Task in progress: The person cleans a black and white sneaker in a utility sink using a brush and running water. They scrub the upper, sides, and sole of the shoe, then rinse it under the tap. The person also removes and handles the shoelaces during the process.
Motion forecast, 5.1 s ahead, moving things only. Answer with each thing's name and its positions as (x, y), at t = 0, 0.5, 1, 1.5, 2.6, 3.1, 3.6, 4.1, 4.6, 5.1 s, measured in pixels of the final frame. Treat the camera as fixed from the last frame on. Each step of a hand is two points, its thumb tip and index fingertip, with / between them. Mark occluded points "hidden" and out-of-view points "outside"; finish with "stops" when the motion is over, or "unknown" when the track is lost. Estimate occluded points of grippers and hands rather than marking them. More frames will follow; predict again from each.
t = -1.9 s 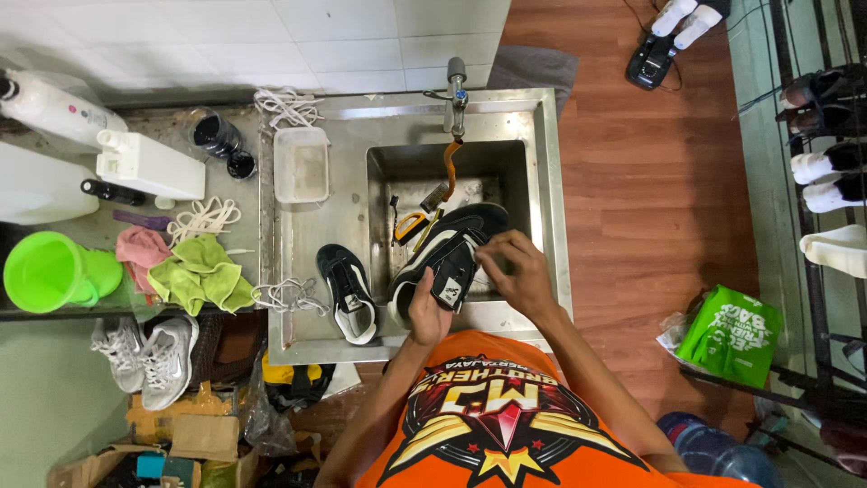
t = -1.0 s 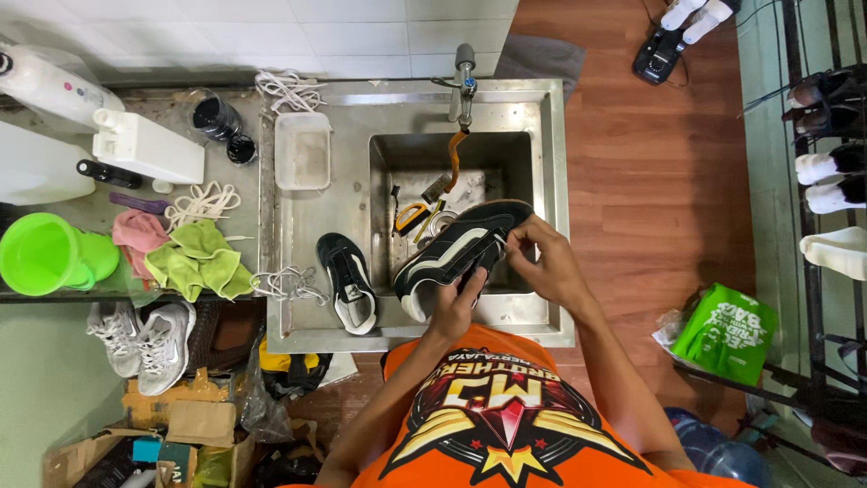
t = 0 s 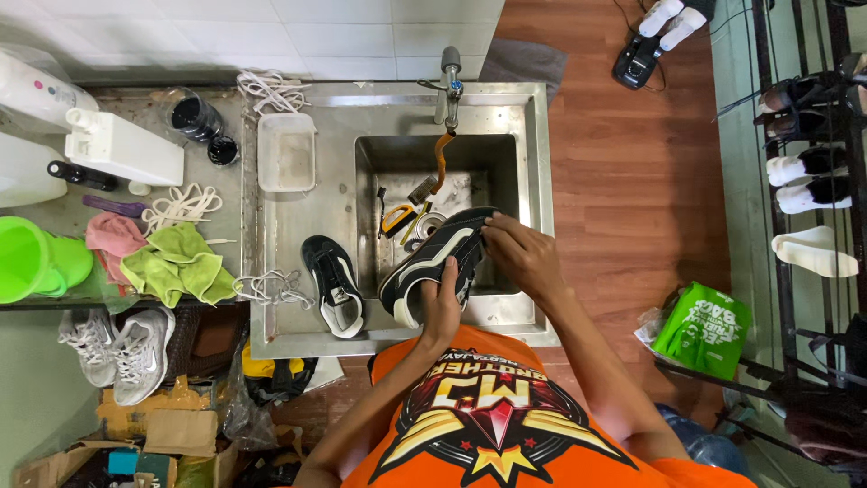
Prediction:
black sneaker with white stripe: (436, 258) (430, 257) (430, 257) (435, 258) (430, 257) (437, 256) (437, 265) (449, 244) (447, 240) (441, 236)
white shoelace: (477, 249) (466, 237) (478, 234) (517, 218) (567, 224) (487, 249) (485, 262) (498, 226) (476, 246) (473, 235)
left hand: (454, 253)/(453, 244) (448, 254)/(449, 252) (437, 262)/(444, 262) (430, 272)/(438, 275) (425, 259)/(406, 289) (464, 256)/(459, 241) (453, 271)/(456, 252) (457, 249)/(426, 244) (461, 257)/(451, 245) (461, 256)/(449, 243)
right hand: (486, 235)/(483, 234) (482, 234)/(472, 230) (488, 235)/(473, 217) (572, 186)/(575, 183) (672, 190)/(672, 187) (488, 238)/(486, 237) (490, 245)/(490, 243) (541, 228)/(546, 218) (481, 263)/(481, 262) (468, 261)/(472, 249)

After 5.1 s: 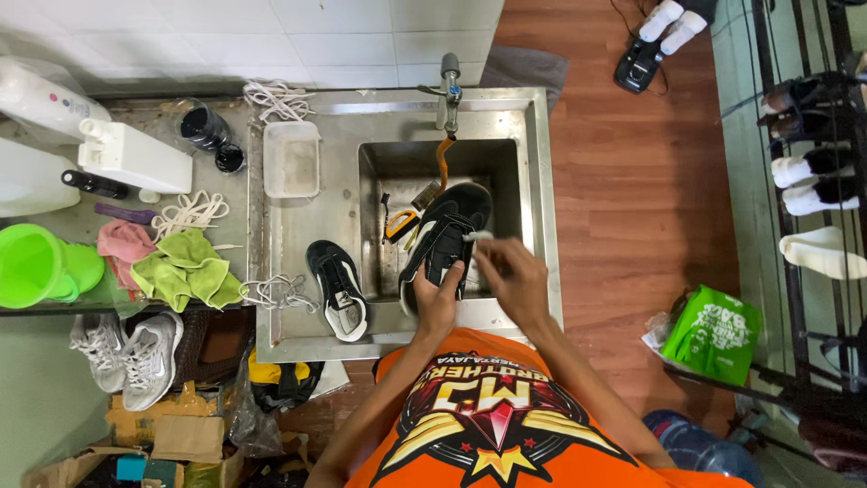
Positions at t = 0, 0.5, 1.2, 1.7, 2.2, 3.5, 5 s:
black sneaker with white stripe: (446, 239) (438, 234) (451, 234) (381, 238) (357, 234) (439, 262) (465, 310)
white shoelace: (477, 237) (458, 287) (480, 243) (561, 223) hidden (512, 267) hidden
left hand: (465, 258)/(453, 246) (467, 259)/(453, 250) (468, 257)/(460, 247) (396, 259)/(378, 256) (370, 250)/(352, 244) (439, 278)/(446, 283) (478, 336)/(471, 332)
right hand: (472, 263)/(476, 251) (450, 332)/(455, 342) (492, 243)/(491, 240) (731, 210)/(721, 213) unknown

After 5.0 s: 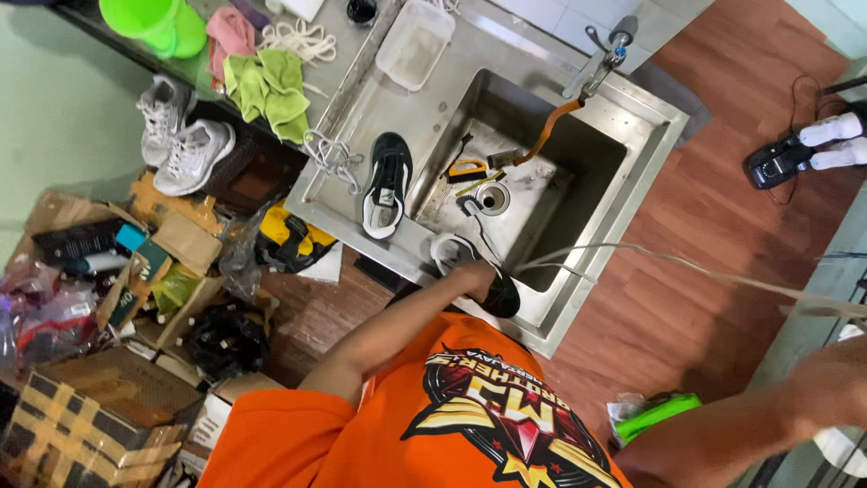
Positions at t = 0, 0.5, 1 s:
left hand: (479, 298)/(474, 291) (512, 256)/(495, 256) (334, 64)/(355, 52)

